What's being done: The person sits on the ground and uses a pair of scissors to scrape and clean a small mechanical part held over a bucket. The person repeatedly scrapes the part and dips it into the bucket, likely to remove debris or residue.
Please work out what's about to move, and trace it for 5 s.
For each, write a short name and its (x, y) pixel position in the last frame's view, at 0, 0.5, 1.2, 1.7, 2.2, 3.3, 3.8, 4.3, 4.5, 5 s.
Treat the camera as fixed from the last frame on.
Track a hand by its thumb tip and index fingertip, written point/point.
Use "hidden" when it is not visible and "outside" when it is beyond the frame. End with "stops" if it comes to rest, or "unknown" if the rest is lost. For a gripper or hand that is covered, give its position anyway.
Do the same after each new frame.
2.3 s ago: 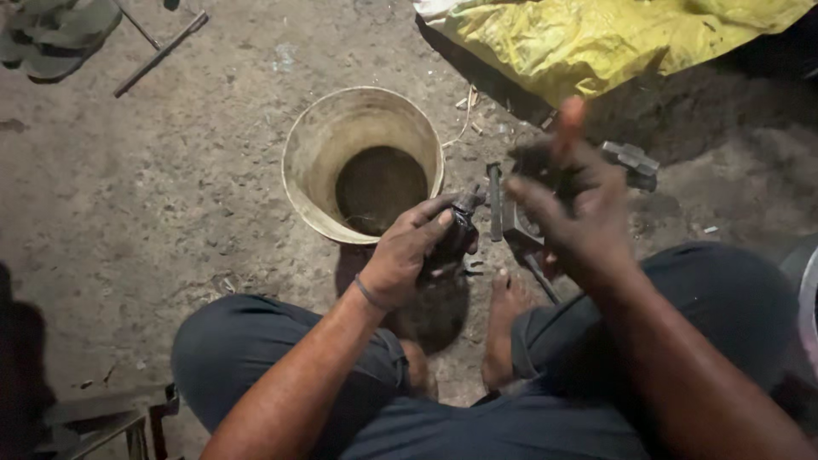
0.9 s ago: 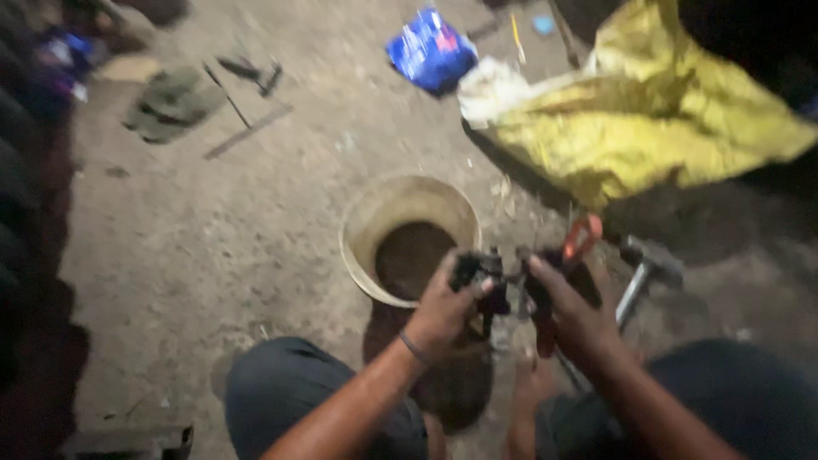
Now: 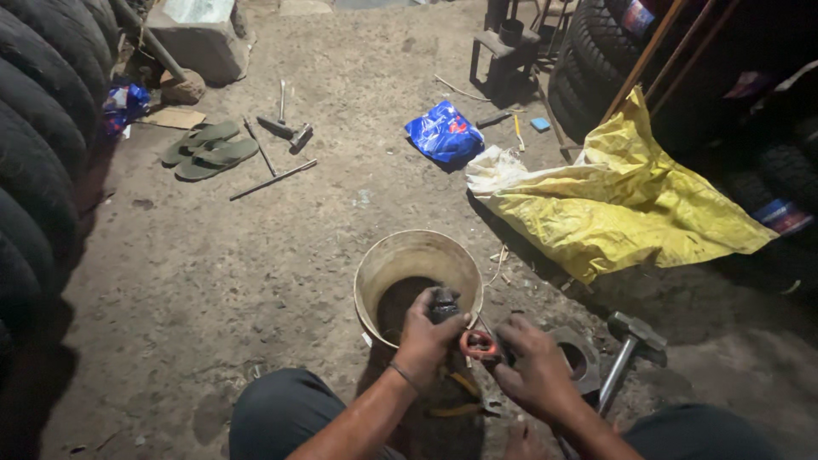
red-handled scissors: (493, 350) (519, 332) (530, 348) (506, 335) (544, 347) (564, 330) (559, 329) (503, 333) (475, 346) (507, 318)
small black mechanical part: (444, 313) (458, 333) (467, 336) (461, 327) (469, 315) (467, 314) (490, 344) (451, 327) (453, 323) (468, 323)
left hand: (469, 317)/(458, 297) (467, 312)/(468, 304) (480, 325)/(473, 310) (465, 308)/(472, 312) (481, 310)/(482, 301) (483, 321)/(468, 296) (499, 336)/(497, 326) (455, 306)/(457, 311) (447, 297)/(458, 304) (460, 300)/(479, 309)
right hand: (491, 361)/(492, 342) (515, 320)/(512, 319) (505, 333)/(505, 339) (498, 325)/(491, 310) (522, 321)/(522, 318) (532, 314)/(530, 317) (534, 312)/(523, 320) (495, 335)/(500, 331) (478, 343)/(481, 345) (500, 316)/(500, 316)

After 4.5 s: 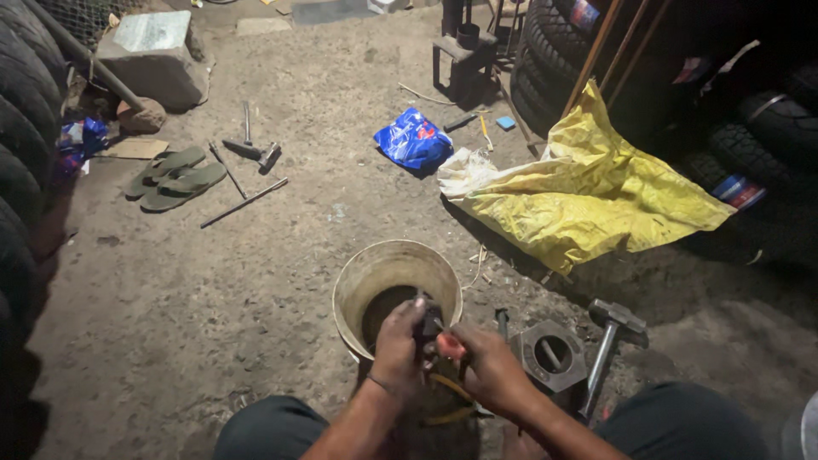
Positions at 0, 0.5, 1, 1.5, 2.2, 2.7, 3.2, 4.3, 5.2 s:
red-handled scissors: (451, 348) (479, 316) (473, 366) (496, 323) (443, 311) (464, 324) (480, 339) (540, 324) (547, 354)
small black mechanical part: (428, 327) (441, 326) (444, 340) (402, 311) (381, 312) (414, 308) (399, 294) (423, 312) (444, 338)
left hand: (420, 302)/(431, 308) (431, 304)/(451, 310) (429, 305)/(439, 302) (398, 289)/(402, 289) (376, 285)/(384, 283) (438, 316)/(420, 301) (414, 296)/(396, 286) (431, 323)/(433, 279) (428, 345)/(466, 307)
right hand: (454, 345)/(457, 346) (472, 315)/(473, 315) (462, 348)/(467, 353) (489, 315)/(485, 322) (428, 317)/(430, 310) (452, 293)/(447, 283) (460, 308)/(458, 308) (493, 338)/(482, 317) (482, 348)/(486, 336)

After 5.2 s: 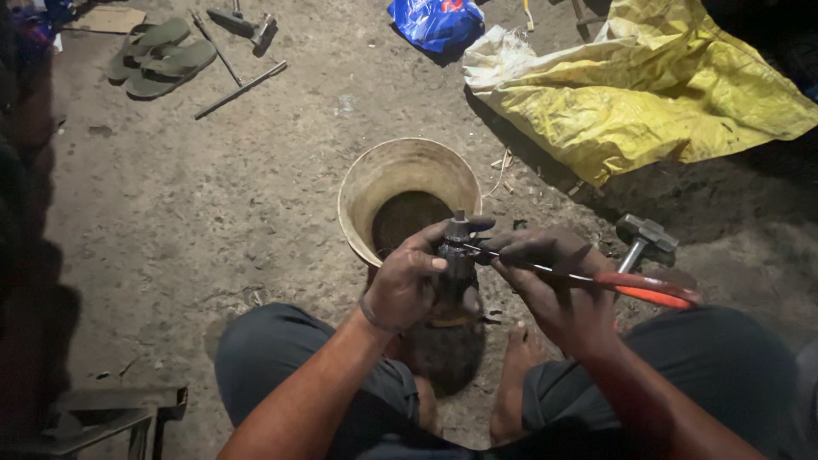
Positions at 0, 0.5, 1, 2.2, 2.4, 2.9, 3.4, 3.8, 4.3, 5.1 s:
red-handled scissors: (582, 279) (572, 265) (554, 259) (506, 255) (508, 250) (567, 220) (602, 213) (564, 205) (491, 224) (569, 225)
small black mechanical part: (458, 256) (461, 257) (461, 254) (462, 248) (456, 257) (466, 266) (451, 232) (432, 229) (453, 235) (463, 229)
left hand: (438, 264)/(486, 221) (457, 274)/(478, 221) (468, 273)/(475, 221) (460, 230)/(468, 222) (455, 225)/(463, 229) (475, 245)/(488, 238) (467, 239)/(456, 212) (447, 225)/(441, 214) (469, 235)/(470, 221) (481, 238)/(483, 214)
right hand: (503, 268)/(509, 255) (505, 265)/(512, 257) (505, 254)/(504, 244) (480, 256)/(492, 252) (481, 264)/(479, 268) (535, 230)/(538, 210) (562, 219)/(560, 219) (539, 218)/(548, 215) (498, 245)/(493, 213) (535, 210)/(541, 210)

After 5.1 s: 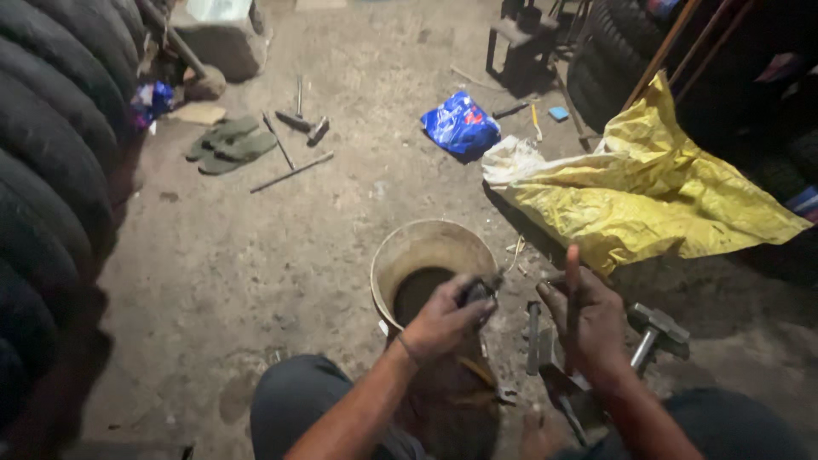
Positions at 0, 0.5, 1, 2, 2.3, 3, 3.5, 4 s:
red-handled scissors: (573, 300) (493, 328) (577, 292) (611, 300) (583, 294) (517, 316) (563, 318) (561, 305)
small black mechanical part: (478, 296) (423, 272) (472, 324) (435, 273) (405, 273) (471, 309) (478, 299) (474, 293)
left hand: (494, 306)/(496, 285) (413, 249)/(430, 246) (481, 300)/(486, 298) (451, 268)/(443, 264) (394, 249)/(407, 259) (469, 282)/(480, 279) (493, 311)/(474, 287) (495, 304)/(471, 280)
right hand: (543, 285)/(547, 285) (502, 317)/(499, 299) (556, 279)/(543, 283) (578, 288)/(576, 298) (552, 296)/(549, 303) (508, 304)/(516, 302) (531, 311)/(528, 313) (547, 291)/(557, 291)

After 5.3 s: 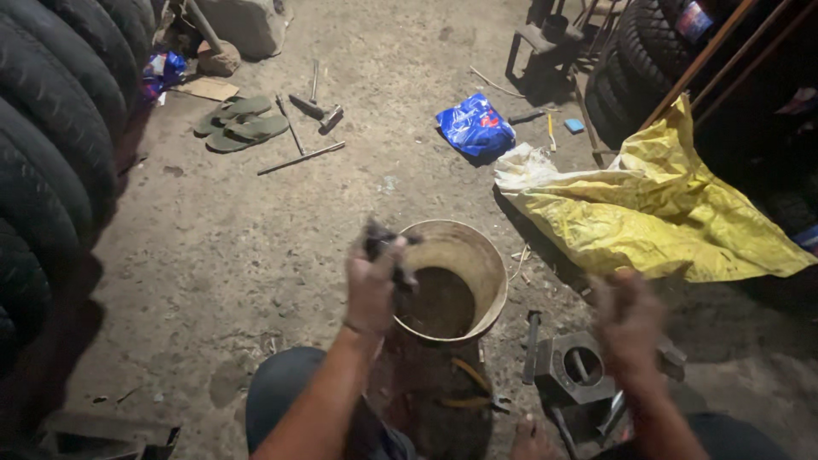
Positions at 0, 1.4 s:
red-handled scissors: (621, 296) (590, 299)
small black mechanical part: (385, 253) (443, 269)
left hand: (397, 244)/(398, 240) (461, 284)/(451, 267)
right hand: (597, 282)/(602, 279) (553, 280)/(542, 292)

